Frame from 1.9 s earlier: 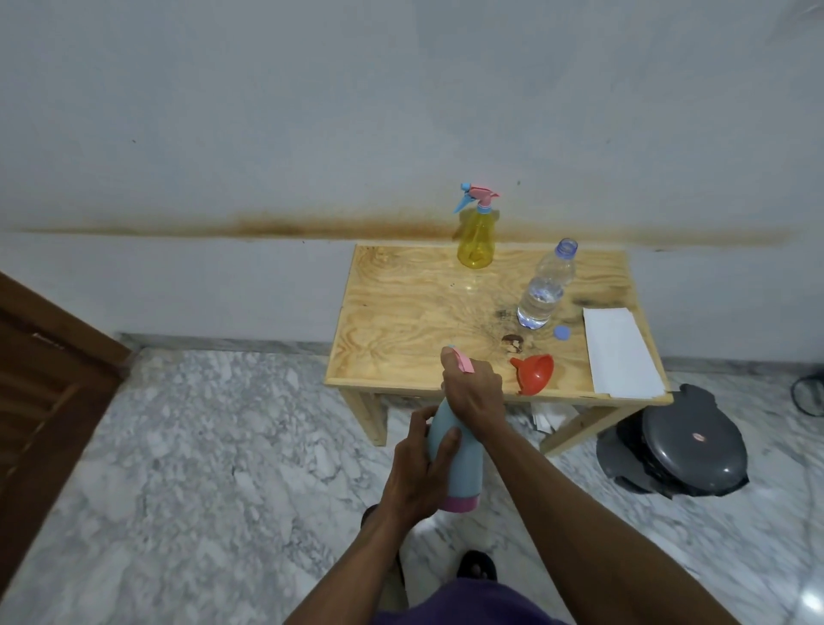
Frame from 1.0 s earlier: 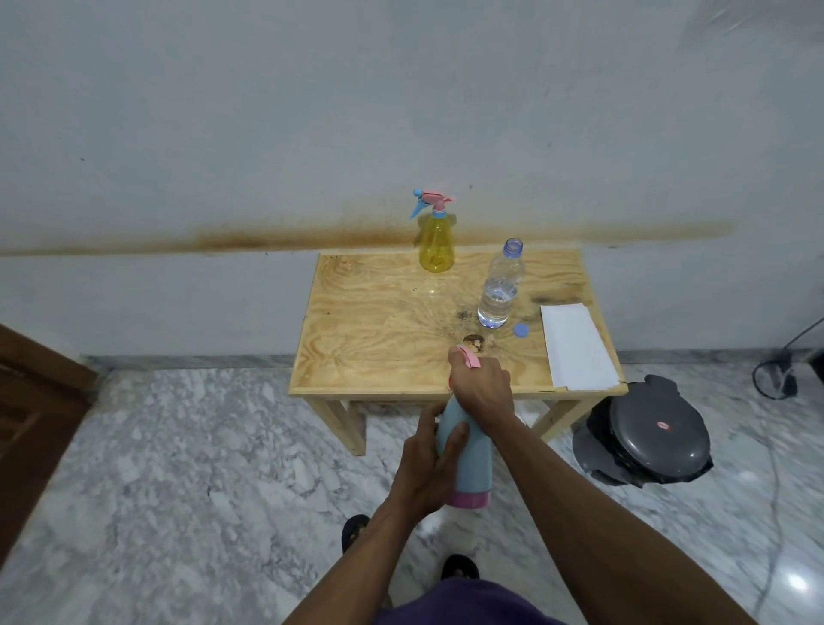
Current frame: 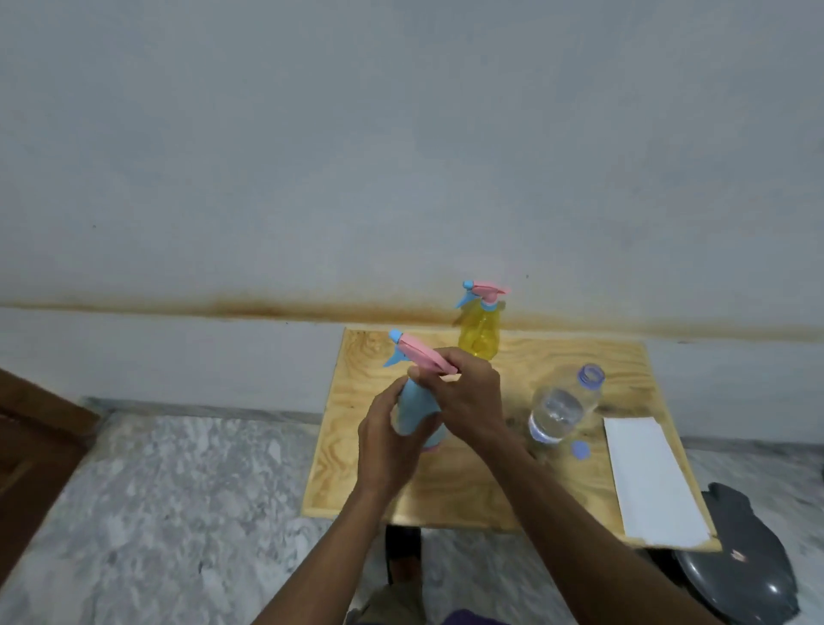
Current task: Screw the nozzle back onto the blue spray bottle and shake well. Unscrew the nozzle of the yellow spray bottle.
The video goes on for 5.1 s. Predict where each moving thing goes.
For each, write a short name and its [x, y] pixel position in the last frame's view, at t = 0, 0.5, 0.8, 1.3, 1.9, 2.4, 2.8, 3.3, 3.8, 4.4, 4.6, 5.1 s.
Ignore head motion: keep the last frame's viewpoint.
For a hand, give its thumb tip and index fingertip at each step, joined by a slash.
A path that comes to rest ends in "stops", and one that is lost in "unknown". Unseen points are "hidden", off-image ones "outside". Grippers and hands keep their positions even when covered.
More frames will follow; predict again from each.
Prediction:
blue spray bottle: [417, 399] [389, 331] [391, 331] [388, 326] [397, 325] stops
yellow spray bottle body: [480, 334] [480, 334] [480, 334] [480, 334] [480, 334] [466, 342] [453, 371] [446, 431] [458, 439] [449, 438] [444, 435] [436, 442]
pink and blue spray nozzle with tube: [485, 292] [485, 292] [485, 292] [485, 292] [485, 292] [476, 287] [461, 280] [439, 327] [472, 326] [459, 321] [448, 324] [438, 317]
left hand: [438, 414]/[406, 379] [402, 329]/[383, 313] [401, 330]/[383, 314] [398, 321]/[382, 311] [477, 352]/[453, 331] [474, 343]/[461, 323] [465, 349]/[443, 333] [444, 411]/[422, 379] [463, 415]/[437, 377] [454, 417]/[426, 374] [449, 417]/[418, 373] [450, 439]/[418, 388]
right hand: [414, 369]/[422, 360] [386, 306]/[392, 296] [390, 304]/[394, 293] [391, 300]/[396, 285] [487, 314]/[510, 301] [474, 299]/[482, 297] [456, 300]/[463, 301] [443, 352]/[450, 346] [468, 358]/[468, 352] [448, 353]/[459, 348] [448, 350]/[462, 341] [444, 344]/[455, 334]

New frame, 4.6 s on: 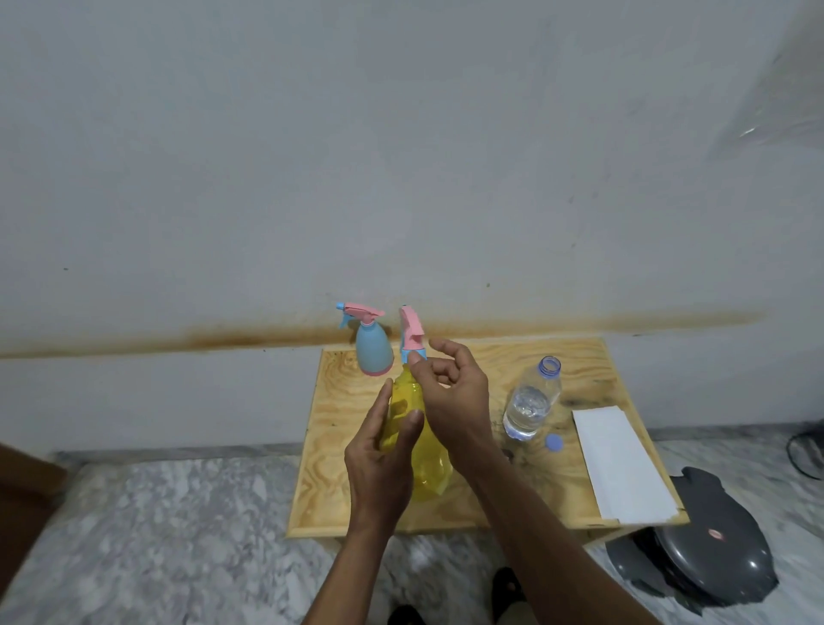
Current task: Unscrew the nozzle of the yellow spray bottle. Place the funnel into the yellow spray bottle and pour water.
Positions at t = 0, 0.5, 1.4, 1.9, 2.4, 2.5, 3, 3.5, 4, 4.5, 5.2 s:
yellow spray bottle body: [418, 434] [412, 444] [400, 449] [412, 447] [413, 454] [412, 455] [415, 455] [414, 457] [403, 461] [400, 476] [420, 467]
pink and blue spray nozzle with tube: [412, 329] [403, 324] [451, 390] [447, 402] stops
red funnel: [507, 524] [507, 524] [507, 524] [507, 524] [507, 524] [507, 524] [521, 512] [504, 466] [430, 420] [407, 427] [413, 422]
left hand: [419, 414]/[389, 377] [423, 435]/[391, 392] [410, 451]/[382, 419] [423, 456]/[400, 423] [424, 466]/[404, 433] [424, 467]/[405, 434] [428, 468]/[405, 435] [425, 469]/[404, 437] [422, 471]/[395, 439] [421, 470]/[398, 443] [414, 431]/[370, 408]
right hand: [414, 352]/[427, 343] [410, 347]/[420, 339] [459, 405]/[460, 409] [454, 412]/[457, 421] [488, 421]/[491, 414] [517, 430]/[522, 429] [512, 488]/[554, 515] [479, 460]/[526, 452] [407, 450]/[434, 389] [388, 459]/[412, 391] [523, 400]/[576, 385]

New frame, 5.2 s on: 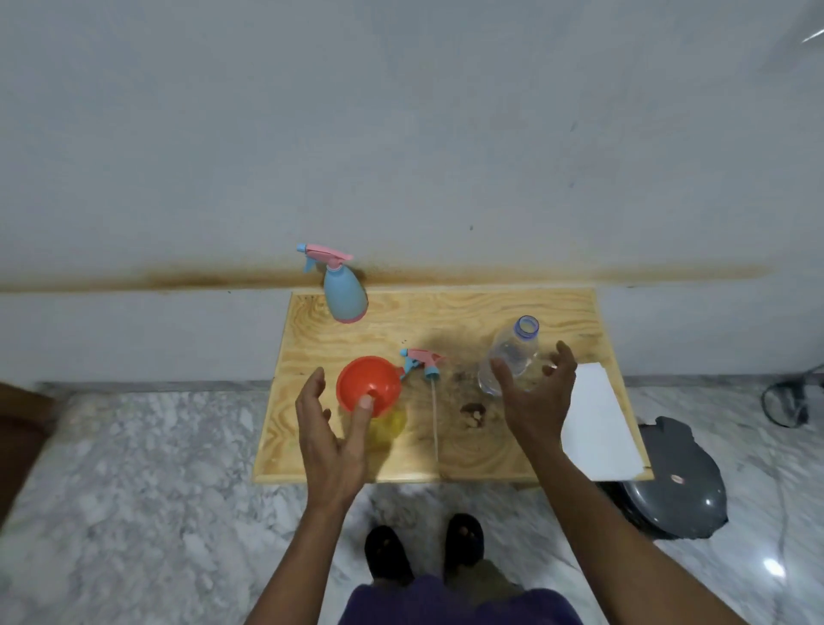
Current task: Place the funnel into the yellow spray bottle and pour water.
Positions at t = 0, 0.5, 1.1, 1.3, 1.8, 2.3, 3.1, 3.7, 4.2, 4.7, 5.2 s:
clear plastic water bottle: [509, 357] [510, 353] [485, 347] [464, 373] [467, 384] [464, 385] [472, 388] [473, 388] [472, 388] [503, 343] [513, 351]
left hand: [366, 398]/[322, 368] [402, 395]/[342, 364] [401, 401]/[340, 364] [399, 403]/[343, 359] [397, 405]/[348, 354] stops
right hand: [495, 361]/[554, 346] [488, 357]/[525, 328] [455, 349]/[492, 284] [432, 382]/[438, 309] [428, 400]/[417, 329] [427, 406]/[408, 341] [432, 410]/[413, 347] [435, 411]/[416, 348] [432, 409]/[418, 345] [485, 335]/[516, 295] [491, 347]/[532, 326]

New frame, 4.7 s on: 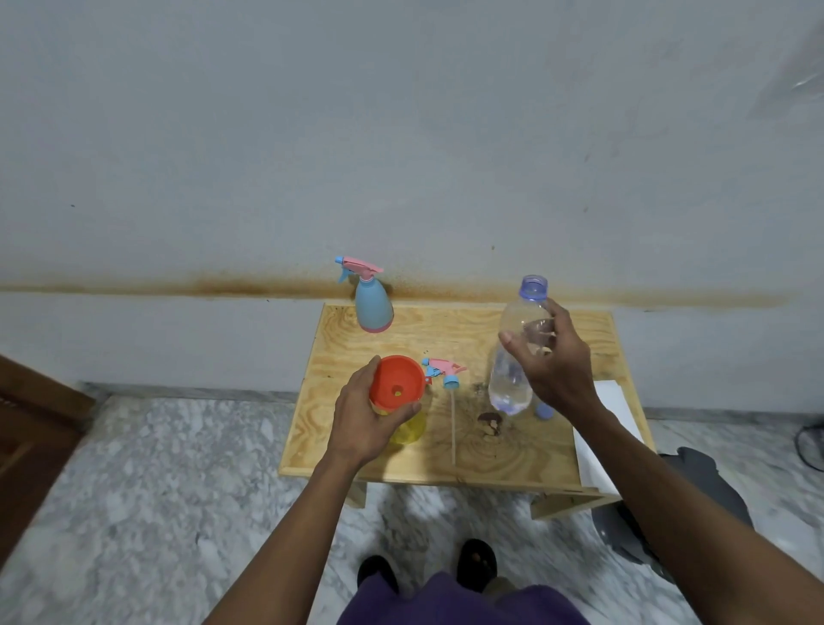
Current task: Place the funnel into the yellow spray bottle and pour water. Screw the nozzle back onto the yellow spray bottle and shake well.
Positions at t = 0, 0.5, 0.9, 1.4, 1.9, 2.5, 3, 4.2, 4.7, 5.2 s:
yellow spray bottle body: [407, 423] [407, 423] [407, 423] [407, 423] [407, 423] [407, 423] [407, 423] [407, 423] [399, 416] [393, 382]
pink and blue spray nozzle with tube: [443, 369] [443, 369] [443, 369] [443, 369] [443, 369] [443, 369] [443, 369] [442, 367] [439, 370] [490, 258]
red funnel: [397, 383] [397, 382] [396, 382] [397, 382] [386, 370] [471, 345] [498, 379] [503, 386] stops
clear plastic water bottle: [520, 348] [530, 360] [534, 363] [534, 362] [530, 365] [547, 355] [562, 350] stops
left hand: [420, 403]/[374, 354] [420, 402]/[375, 353] [421, 402]/[376, 353] [421, 402]/[374, 354] [408, 384]/[365, 348] [493, 333]/[451, 327] [523, 372]/[498, 382] [391, 417]/[376, 377] [414, 419]/[390, 385] [411, 387]/[380, 349]
right hand: [503, 336]/[533, 302] [509, 354]/[548, 336] [516, 358]/[557, 340] [515, 358]/[556, 340] [515, 365]/[551, 345] [537, 361]/[567, 333] [549, 358]/[578, 332] [450, 372]/[455, 364] [443, 374]/[451, 378] [482, 274]/[494, 274]

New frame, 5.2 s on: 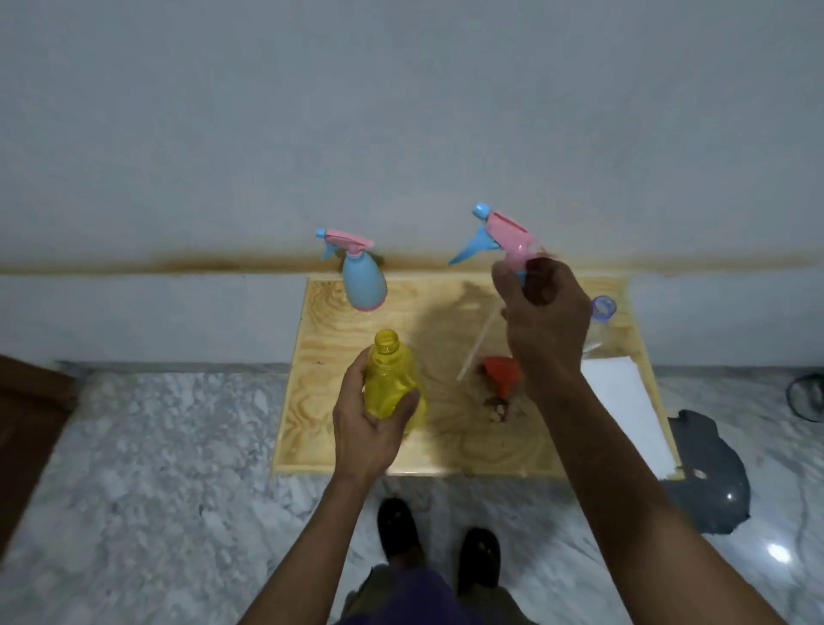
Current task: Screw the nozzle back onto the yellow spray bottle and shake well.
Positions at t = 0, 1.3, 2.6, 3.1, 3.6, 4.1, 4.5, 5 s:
yellow spray bottle body: [391, 380] [426, 402] [430, 376] [436, 380] [421, 403] [423, 475] [421, 531] outside
pink and blue spray nozzle with tube: [507, 237] [411, 260] [452, 235] [427, 239] [432, 262] [465, 338] [453, 405] [449, 490]
left hand: [414, 392]/[375, 349] [449, 407]/[395, 337] [434, 364]/[406, 307] [438, 369]/[413, 310] [426, 389]/[399, 330] [411, 450]/[411, 406] [415, 506]/[414, 469] [432, 618]/[423, 573]
right hand: [500, 262]/[514, 260] [427, 318]/[432, 300] [441, 286]/[425, 272] [445, 279]/[434, 265] [433, 294]/[423, 327] [432, 336]/[420, 347] [432, 409]/[421, 431] [434, 496]/[431, 527]

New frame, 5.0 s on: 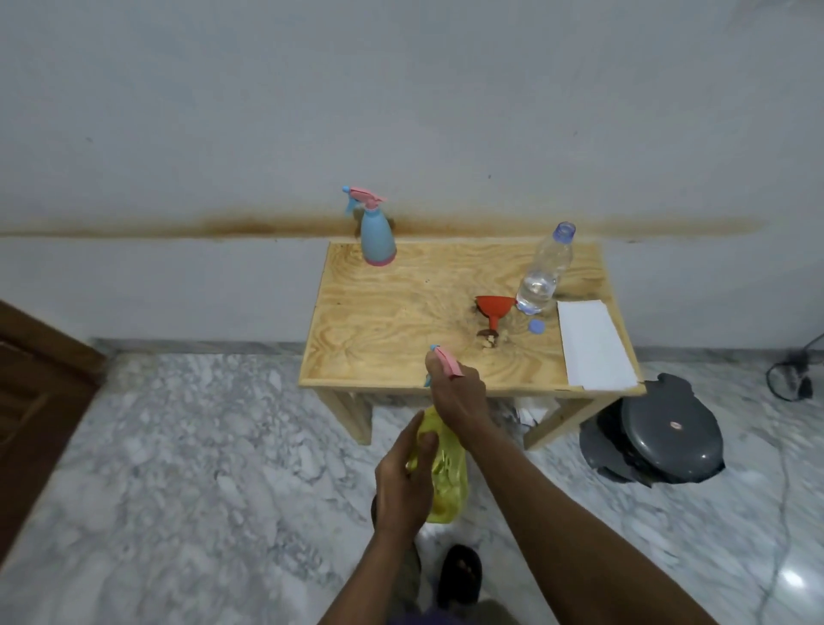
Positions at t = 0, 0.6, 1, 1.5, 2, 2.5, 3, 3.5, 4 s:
yellow spray bottle body: [443, 466] [466, 469] [446, 464] [487, 458] [461, 395] [448, 258] [437, 231] [435, 234] [442, 235]
pink and blue spray nozzle with tube: [445, 362] [460, 363] [429, 356] [486, 351] [459, 302] [446, 198] [441, 187] stops
left hand: [431, 431]/[424, 412] [450, 429]/[445, 413] [424, 426]/[418, 407] [478, 415]/[470, 404] [459, 361]/[439, 344] [460, 253]/[438, 231] [449, 225]/[438, 214] [443, 228]/[433, 218] [442, 249]/[428, 232]
right hand: [433, 352]/[431, 382] [445, 356]/[445, 384] [418, 351]/[417, 378] [472, 346]/[474, 369] [443, 311]/[461, 326] [445, 211]/[451, 203] [441, 200]/[446, 187] [441, 199]/[450, 188] [481, 242]/[483, 233]

